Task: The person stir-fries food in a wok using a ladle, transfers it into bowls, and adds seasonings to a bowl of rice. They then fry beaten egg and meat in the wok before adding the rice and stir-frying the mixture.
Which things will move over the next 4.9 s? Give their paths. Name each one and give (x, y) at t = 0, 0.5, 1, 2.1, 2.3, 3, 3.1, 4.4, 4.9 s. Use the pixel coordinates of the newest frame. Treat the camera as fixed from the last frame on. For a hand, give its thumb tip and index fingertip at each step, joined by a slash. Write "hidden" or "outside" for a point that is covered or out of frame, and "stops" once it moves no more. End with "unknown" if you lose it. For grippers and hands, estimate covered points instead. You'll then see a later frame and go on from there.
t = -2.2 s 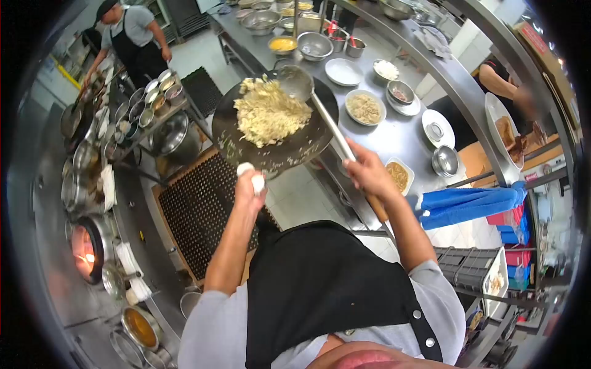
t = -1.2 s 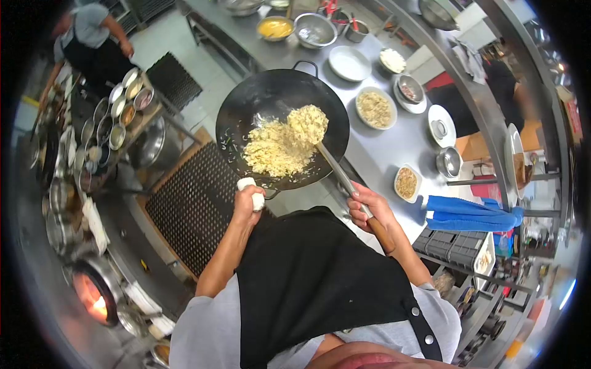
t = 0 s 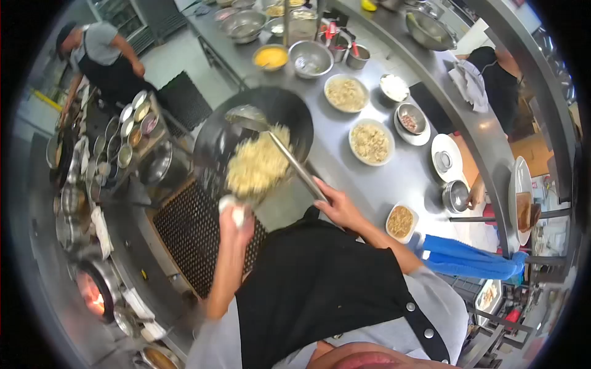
black wok: (253, 148) (220, 174) (241, 208) (289, 225) (284, 228) (248, 214) (242, 212) (223, 213) (252, 163)
long metal ladle with wooden handle: (291, 159) (293, 177) (285, 245) (400, 190) (396, 187) (398, 199) (379, 219) (254, 250) (369, 142)
white cloth: (233, 209) (212, 236) (229, 263) (279, 288) (277, 291) (230, 268) (222, 265) (205, 255) (225, 227)
left hand: (236, 201)/(235, 203) (215, 228)/(215, 232) (231, 255)/(230, 257) (283, 281)/(280, 278) (279, 283)/(278, 283) (233, 262)/(232, 261) (225, 259)/(224, 258) (209, 250)/(207, 250) (231, 218)/(229, 217)
right hand: (320, 196)/(319, 170) (299, 210)/(304, 180) (296, 257)/(290, 244) (397, 209)/(404, 191) (393, 208)/(401, 190) (383, 226)/(402, 207) (358, 259)/(381, 234) (265, 257)/(266, 254) (371, 164)/(372, 144)

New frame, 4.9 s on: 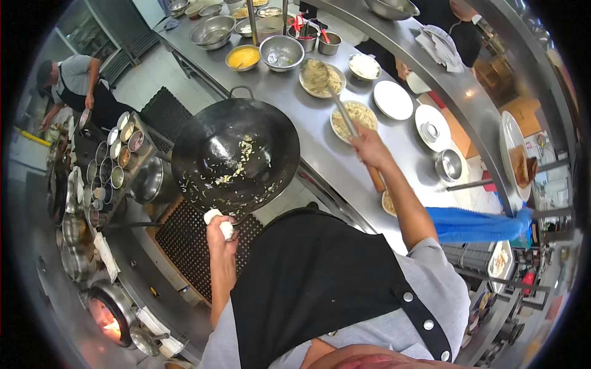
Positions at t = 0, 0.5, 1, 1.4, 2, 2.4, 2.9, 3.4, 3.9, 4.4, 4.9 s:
black wok: (236, 157) (241, 137) (259, 108) (238, 95) (224, 73) (237, 67) (248, 65) (248, 58) (238, 122) (177, 232) (113, 299)
long metal ladle with wooden handle: (346, 118) (356, 100) (343, 101) (266, 82) (245, 74) (286, 56) (321, 58) (354, 82) (300, 110) (177, 195) (95, 231)
white cloth: (220, 223) (233, 201) (240, 165) (205, 153) (188, 131) (208, 118) (236, 111) (255, 106) (226, 185) (181, 292) (128, 331)
left hand: (224, 214)/(222, 213) (235, 191)/(234, 193) (246, 156)/(243, 157) (212, 145)/(209, 147) (193, 123)/(192, 123) (212, 109)/(210, 110) (240, 102)/(237, 104) (260, 99)/(252, 96) (230, 175)/(229, 176) (179, 284)/(181, 286) (121, 327)/(124, 327)
right hand: (352, 138)/(350, 120) (361, 116)/(361, 100) (357, 139)/(354, 124) (279, 101)/(281, 87) (262, 98)/(263, 81) (312, 79)/(309, 62) (346, 76)/(339, 61) (384, 103)/(380, 92) (331, 133)/(329, 134) (202, 218)/(215, 217) (115, 248)/(119, 245)

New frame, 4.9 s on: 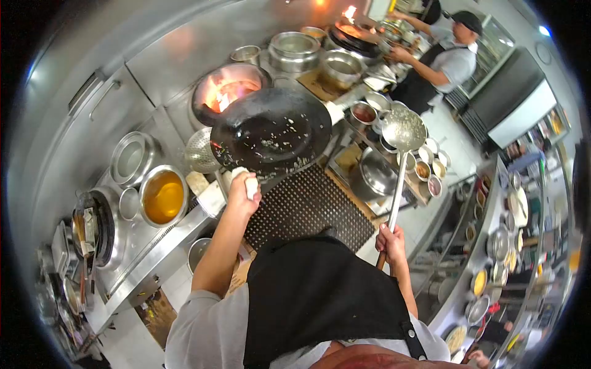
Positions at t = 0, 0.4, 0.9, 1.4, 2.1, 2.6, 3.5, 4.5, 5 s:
black wok: (271, 132) (230, 92) (224, 93) stops
long metal ladle with wooden handle: (399, 187) (344, 112) (211, 119) (183, 178) (184, 188) (202, 125) (253, 82) (190, 142) (255, 78)
white cloth: (247, 182) (230, 120) (227, 158) (221, 262) (207, 263) (208, 191) (229, 120) (199, 194) (232, 112)
left hand: (251, 171)/(250, 175) (232, 111)/(231, 114) (225, 151)/(223, 152) (220, 255)/(218, 256) (207, 255)/(206, 256) (216, 187)/(205, 190) (234, 125)/(224, 118) (205, 195)/(195, 193) (234, 117)/(227, 109)
right hand: (382, 222)/(385, 230) (340, 143)/(344, 148) (234, 122)/(228, 121) (191, 181)/(183, 178) (188, 191)/(186, 191) (209, 117)/(203, 124) (260, 90)/(255, 79) (193, 136)/(187, 140) (268, 87)/(262, 74)

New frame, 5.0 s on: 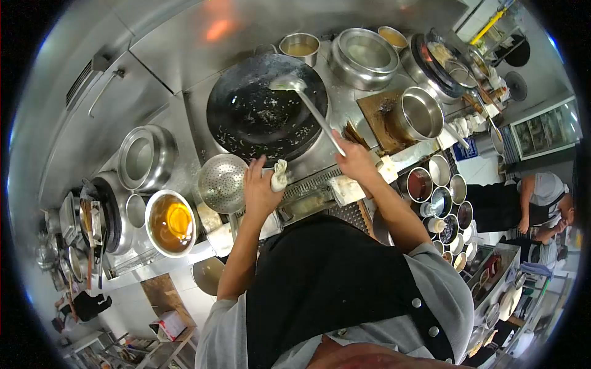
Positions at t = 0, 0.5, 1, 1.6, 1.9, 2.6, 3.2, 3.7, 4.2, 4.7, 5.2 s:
long metal ladle with wooden handle: (321, 123) (365, 148) (361, 167) (361, 158) stops
white cloth: (279, 175) (282, 178) (282, 217) (315, 312) (332, 357) outside outside outside outside (347, 322) (395, 301)
metal bowl of white rice: hidden hidden hidden outside outside outside outside outside outside (365, 324) (411, 300)
left hand: (280, 183)/(273, 170) (285, 186)/(277, 176) (289, 231)/(285, 215) (311, 321)/(317, 312) (323, 361)/(332, 356) outside outside outside outside (353, 326)/(356, 317) (401, 304)/(404, 293)
right hand: (337, 155)/(335, 130) (369, 159)/(376, 141) (350, 212)/(354, 202) (334, 346)/(338, 344) outside outside outside outside outside (366, 365)/(363, 364) (460, 290)/(459, 286)

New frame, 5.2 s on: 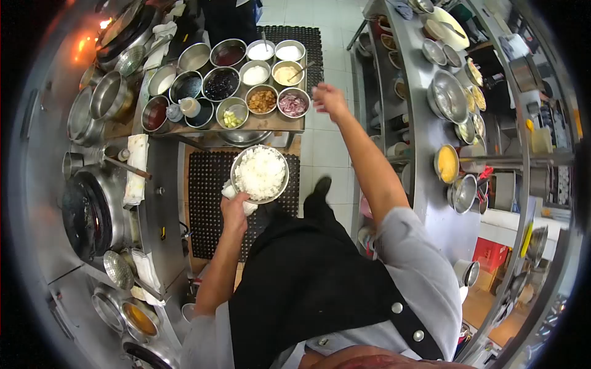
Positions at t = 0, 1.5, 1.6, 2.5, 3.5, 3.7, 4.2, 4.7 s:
white cloth: (238, 198) (258, 118) (257, 110) (240, 134) (236, 123) (237, 119) (236, 149) (232, 148)
metal bowl of white rice: (260, 173) (276, 103) (279, 96) (263, 123) (259, 113) (258, 106) (259, 139) (252, 139)
small metal seasoning spoon: (301, 71) (311, 53) (310, 42) (275, 49) (274, 49) (291, 43) (264, 71) (266, 76)
left hand: (247, 192)/(241, 179) (267, 113)/(255, 106) (268, 106)/(258, 99) (254, 129)/(241, 122) (249, 117)/(237, 111) (247, 111)/(236, 105) (247, 144)/(236, 137) (244, 143)/(233, 136)
right hand: (313, 87)/(317, 84) (322, 46)/(317, 50) (318, 37)/(316, 41) (282, 41)/(280, 45) (283, 40)/(281, 43) (294, 34)/(292, 37) (271, 61)/(269, 63) (273, 62)/(271, 66)

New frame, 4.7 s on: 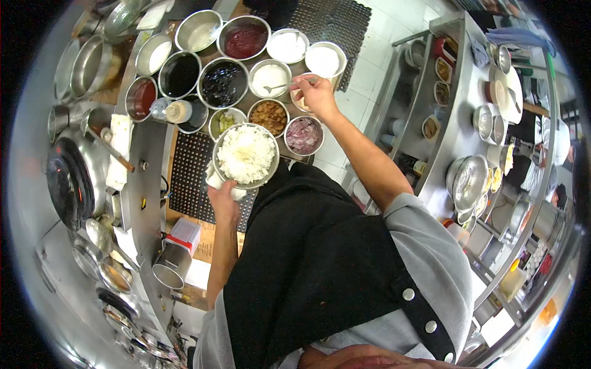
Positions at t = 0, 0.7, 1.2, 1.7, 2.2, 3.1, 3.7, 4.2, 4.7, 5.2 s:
black wok: (68, 184) (68, 184) (68, 184) (68, 184) (68, 184) (68, 184) (59, 198) (62, 186) (68, 244) hidden
long metal ladle with wooden handle: (103, 144) (103, 144) (103, 144) (103, 144) (103, 144) (103, 144) (103, 144) (97, 145) (176, 206) (380, 302)
white cloth: (220, 182) (227, 165) (231, 193) (295, 196) (363, 277) (249, 250) (77, 222) (83, 212) (178, 243) (300, 282)
metal bowl of white rice: (246, 155) (253, 133) (253, 159) (323, 206) (368, 282) (375, 297) stops
small metal seasoning spoon: (282, 87) (334, 101) (316, 95) stops
left hand: (233, 181)/(224, 164) (242, 161)/(235, 144) (242, 191)/(237, 174) (303, 207)/(313, 187) (363, 284)/(371, 277) (258, 253)/(257, 244) (68, 227)/(73, 215) (75, 208)/(81, 202) (183, 249)/(184, 241) (308, 285)/(310, 278)
right hand: (296, 78)/(292, 80) (353, 104)/(350, 103) (352, 116)/(358, 110) (321, 237)/(324, 238) (321, 291)/(314, 293) (314, 277)/(316, 276) (190, 190)/(199, 190) (102, 172)/(107, 166) (205, 269)/(215, 259) (353, 321)/(360, 312)

